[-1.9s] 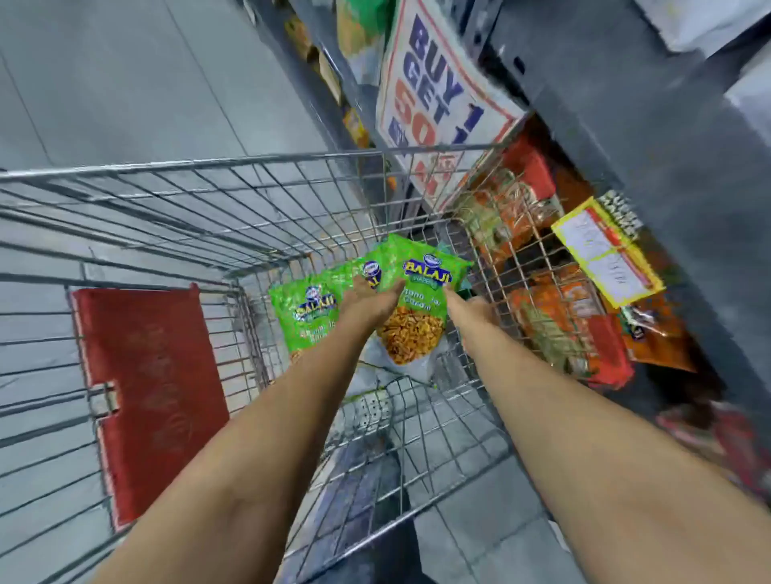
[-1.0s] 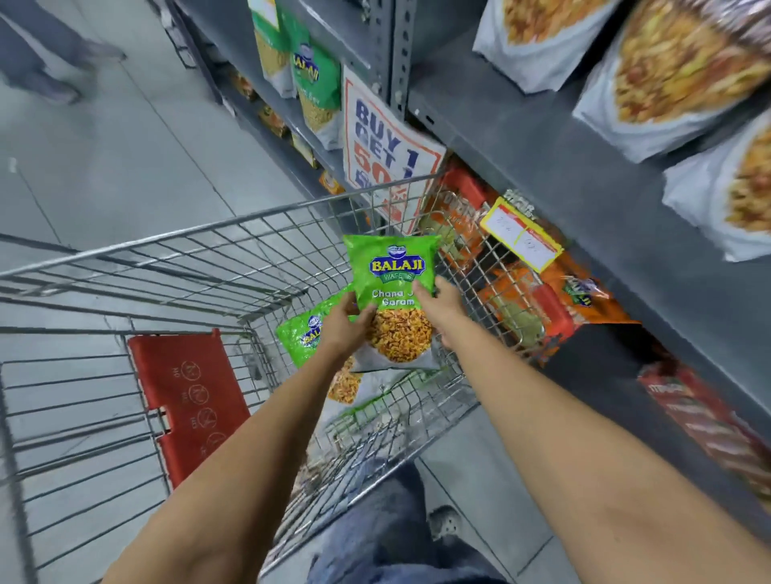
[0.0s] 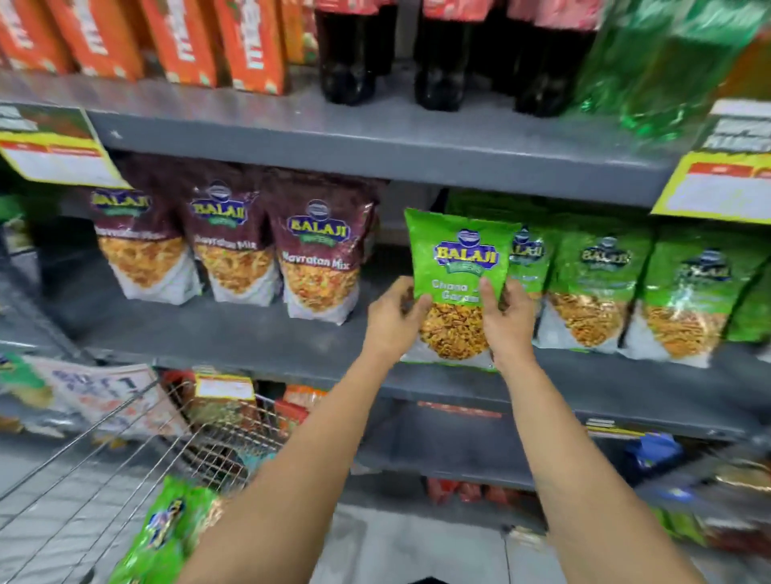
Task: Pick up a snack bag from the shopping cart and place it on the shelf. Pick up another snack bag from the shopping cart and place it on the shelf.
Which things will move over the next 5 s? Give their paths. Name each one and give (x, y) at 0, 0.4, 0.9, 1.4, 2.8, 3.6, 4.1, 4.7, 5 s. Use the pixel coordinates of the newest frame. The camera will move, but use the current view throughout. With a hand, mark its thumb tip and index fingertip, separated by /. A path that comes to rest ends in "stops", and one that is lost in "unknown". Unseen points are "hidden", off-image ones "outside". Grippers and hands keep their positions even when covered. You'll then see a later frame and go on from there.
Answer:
green Balaji snack bag: (459, 290) (498, 303) (490, 312) (484, 312) stops
green Balaji snack bag: (172, 527) (172, 527) (172, 527) (172, 527) (207, 526) (181, 385) (518, 313) (559, 327) (561, 327)
left hand: (426, 297)/(417, 296) (469, 313)/(464, 308) (456, 313)/(443, 299) (229, 368)/(190, 355) (163, 555)/(163, 561) (110, 419)/(124, 415) (490, 298)/(476, 304) (532, 305)/(523, 318) (536, 308)/(525, 301)
right hand: (480, 274)/(482, 281) (524, 295)/(526, 297) (523, 289)/(541, 292) (260, 324)/(290, 285) (210, 494)/(209, 494) (226, 373)/(227, 376) (576, 313)/(571, 309) (605, 326)/(595, 327) (590, 317)/(604, 311)

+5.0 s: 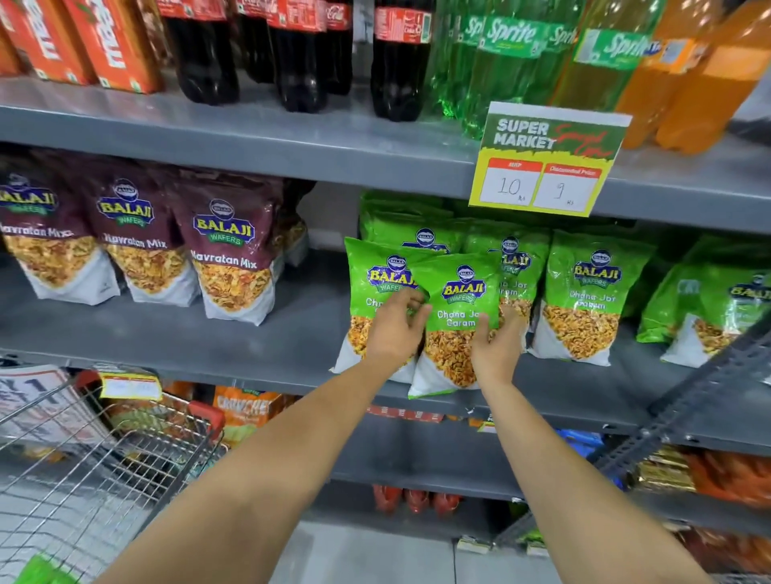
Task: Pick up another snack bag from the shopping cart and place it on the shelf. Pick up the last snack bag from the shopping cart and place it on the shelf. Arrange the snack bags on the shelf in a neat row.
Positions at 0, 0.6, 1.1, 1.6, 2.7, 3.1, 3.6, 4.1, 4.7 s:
green Balaji snack bag: (457, 324) (478, 317) stops
green Balaji snack bag: (42, 572) (42, 572) (42, 572) outside (27, 405) (400, 307) (539, 315) (530, 340) (551, 342)
left hand: (429, 304)/(422, 299) (121, 361)/(98, 349) outside outside outside (368, 311)/(354, 334) (509, 300)/(501, 319) (507, 319)/(492, 323) (517, 275)/(504, 289)
right hand: (483, 314)/(500, 309) (169, 318)/(192, 269) outside outside (99, 375)/(114, 381) (450, 285)/(446, 298) (590, 300)/(575, 315) (569, 316)/(563, 322) (556, 375)/(556, 355)

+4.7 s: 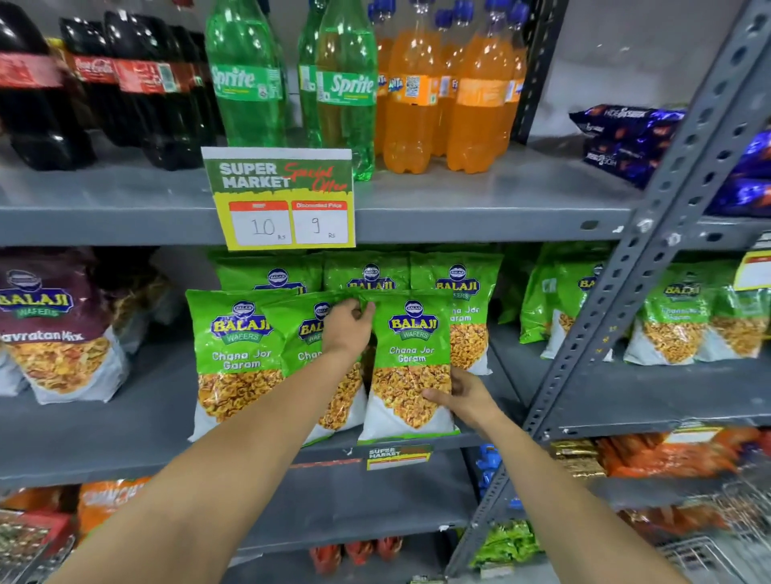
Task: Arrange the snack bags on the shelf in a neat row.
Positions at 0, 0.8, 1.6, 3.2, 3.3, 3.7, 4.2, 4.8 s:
green Balaji snack bag: (320, 359) (320, 359) (320, 359) (360, 346) (358, 345) (360, 340) (366, 335) (359, 339)
green Balaji snack bag: (411, 365) (458, 335) (459, 338) (454, 345) stops
left hand: (374, 302)/(367, 317) (451, 391)/(418, 363) (448, 400)/(422, 385) (366, 399)/(319, 365) (366, 399)/(320, 367) (364, 411)/(342, 340) (354, 419)/(391, 381) (231, 329)/(174, 318)
right hand: (425, 396)/(427, 375) (492, 265)/(503, 273) (416, 271)/(423, 268) (321, 284)/(332, 282) (316, 284)/(323, 279) unknown

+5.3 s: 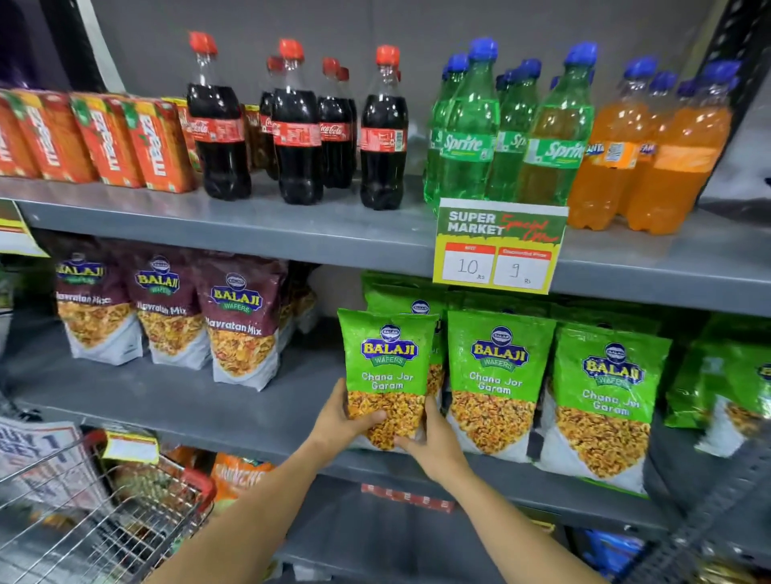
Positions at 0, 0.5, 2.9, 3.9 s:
left hand: (390, 419)/(367, 387) (388, 441)/(366, 395) (448, 450)/(427, 444) (480, 449)/(451, 445)
right hand: (394, 437)/(413, 395) (444, 343)/(458, 345) (515, 328)/(517, 323) (555, 331)/(567, 311)

